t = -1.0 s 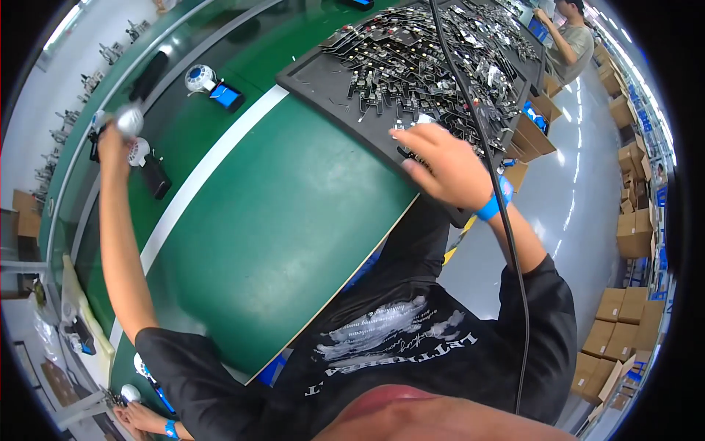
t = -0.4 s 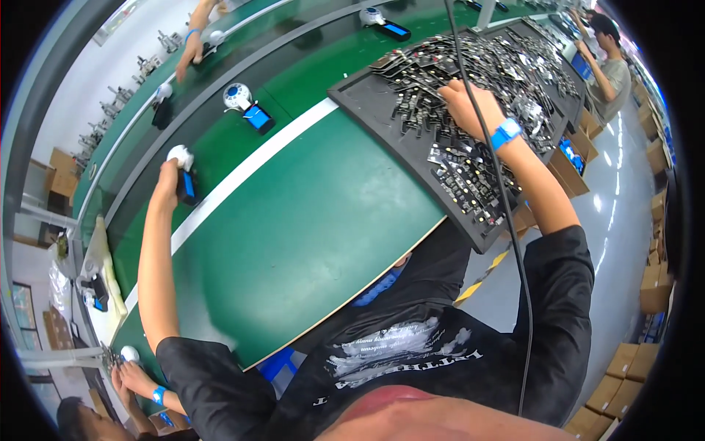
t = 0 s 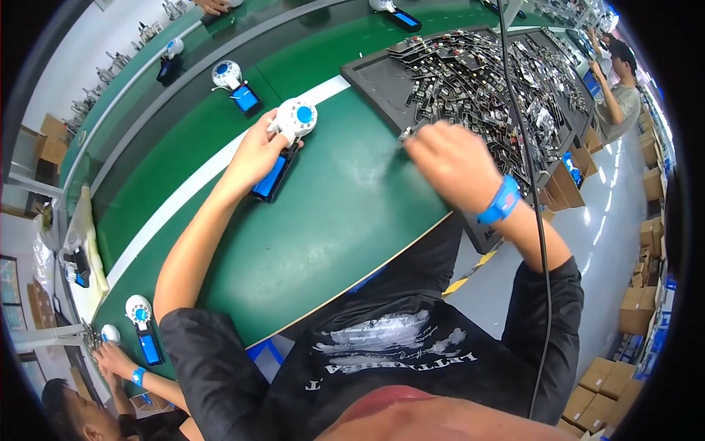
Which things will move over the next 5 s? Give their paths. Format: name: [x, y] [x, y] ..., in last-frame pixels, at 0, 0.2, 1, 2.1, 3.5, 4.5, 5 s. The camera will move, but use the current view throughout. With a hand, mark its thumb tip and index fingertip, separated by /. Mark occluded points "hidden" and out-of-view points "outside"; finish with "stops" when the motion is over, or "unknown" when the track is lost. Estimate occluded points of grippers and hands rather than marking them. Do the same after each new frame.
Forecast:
white-headed mini fan with black handle and blue battery: [283, 146] [294, 147] [284, 175] [266, 190] [239, 11] hidden hidden
white-headed mini fan with black handle and blue battery: [236, 87] [236, 87] [236, 87] [236, 87] [121, 196] [294, 174] [286, 175]
small narrow black circuit board: [411, 133] [376, 181] [329, 170] [324, 187] hidden hidden hidden
left hand: [285, 132]/[286, 109] [286, 136]/[287, 120] [293, 164]/[306, 155] [295, 188]/[291, 183] [122, 183]/[120, 191] [288, 153]/[292, 153] [293, 153]/[298, 148]
right hand: [421, 164]/[411, 149] [403, 199]/[374, 174] [334, 188]/[325, 156] [334, 206]/[314, 174] [325, 214]/[313, 186] [456, 104]/[431, 85] [378, 181]/[367, 162]

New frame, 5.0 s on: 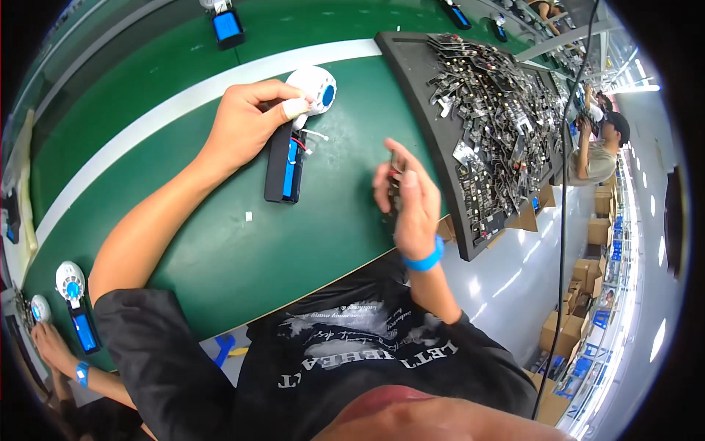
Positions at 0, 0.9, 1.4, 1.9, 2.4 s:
white-headed mini fan with black handle and blue battery: [296, 132] [304, 157] [309, 169] [297, 167] [302, 167]
small narrow black circuit board: [394, 190] [352, 154] [343, 155] [334, 155] [335, 163]
left hand: [302, 107]/[307, 104] [308, 140]/[313, 132] [316, 158]/[317, 152] [310, 165]/[306, 158] [324, 175]/[310, 164]
right hand: [404, 170]/[383, 142] [358, 155]/[345, 121] [356, 159]/[339, 128] [345, 164]/[328, 132] [347, 168]/[325, 140]

